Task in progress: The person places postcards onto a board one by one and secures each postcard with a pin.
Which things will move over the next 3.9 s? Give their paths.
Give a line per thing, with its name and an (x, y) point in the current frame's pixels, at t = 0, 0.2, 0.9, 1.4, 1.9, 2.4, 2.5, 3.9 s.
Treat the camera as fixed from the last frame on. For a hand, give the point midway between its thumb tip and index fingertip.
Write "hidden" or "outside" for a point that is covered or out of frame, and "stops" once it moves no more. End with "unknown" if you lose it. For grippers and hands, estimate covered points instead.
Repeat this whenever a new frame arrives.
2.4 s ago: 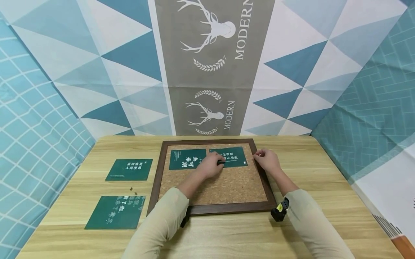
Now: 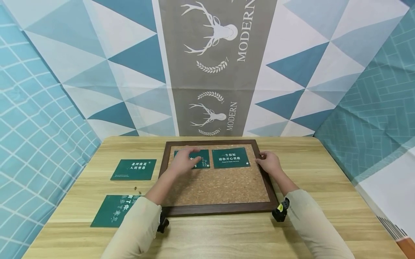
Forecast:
left hand: (196, 154) (192, 154) (174, 156) (157, 159) (138, 162) (124, 165) (123, 166) (112, 169)

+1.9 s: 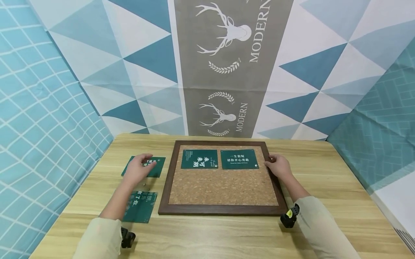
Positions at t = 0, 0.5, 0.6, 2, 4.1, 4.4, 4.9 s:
left hand: (148, 159) (135, 162) (133, 163) (123, 165) (121, 167) (117, 165) (116, 165)

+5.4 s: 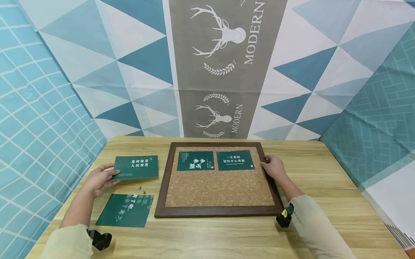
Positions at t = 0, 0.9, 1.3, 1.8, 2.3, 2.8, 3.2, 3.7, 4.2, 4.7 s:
green postcard reading 星河滚烫 人间理想: (136, 168) (146, 169) (151, 170) (158, 170) (163, 172) (170, 175) (175, 178) (181, 181) (187, 183) (191, 185)
left hand: (112, 168) (122, 169) (127, 170) (135, 171) (141, 172) (148, 175) (153, 177) (158, 180) (164, 182) (169, 183)

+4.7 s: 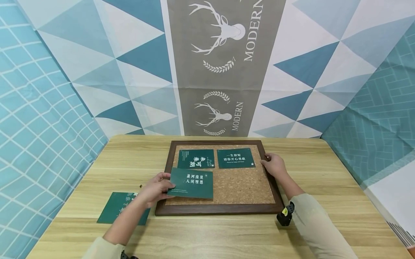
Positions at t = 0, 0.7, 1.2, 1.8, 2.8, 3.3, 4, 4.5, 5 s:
left hand: (169, 182) (175, 183) (176, 184) (175, 186) (176, 187) (175, 188) (173, 185) (167, 183) (163, 183)

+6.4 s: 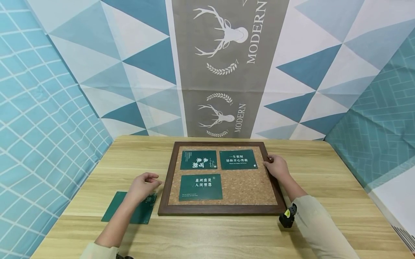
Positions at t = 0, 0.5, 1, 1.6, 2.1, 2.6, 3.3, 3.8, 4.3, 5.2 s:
left hand: (154, 181) (148, 181) (142, 181) (139, 183) (139, 184) (139, 186) (140, 187) (140, 187) (139, 186) (146, 179)

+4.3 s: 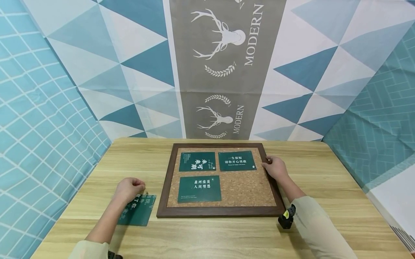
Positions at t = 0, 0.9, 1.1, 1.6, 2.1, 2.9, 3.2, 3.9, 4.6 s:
small brass pin: hidden (150, 179) (152, 179) (156, 177) (157, 176) (162, 176) (165, 175) (172, 178) (178, 178)
left hand: (138, 188) (144, 181) (146, 181) (149, 179) (151, 179) (157, 178) (158, 177) (166, 181) (173, 181)
right hand: (262, 161) (262, 161) (261, 161) (258, 161) (250, 161) (233, 166) (226, 168) (209, 177) (202, 185)

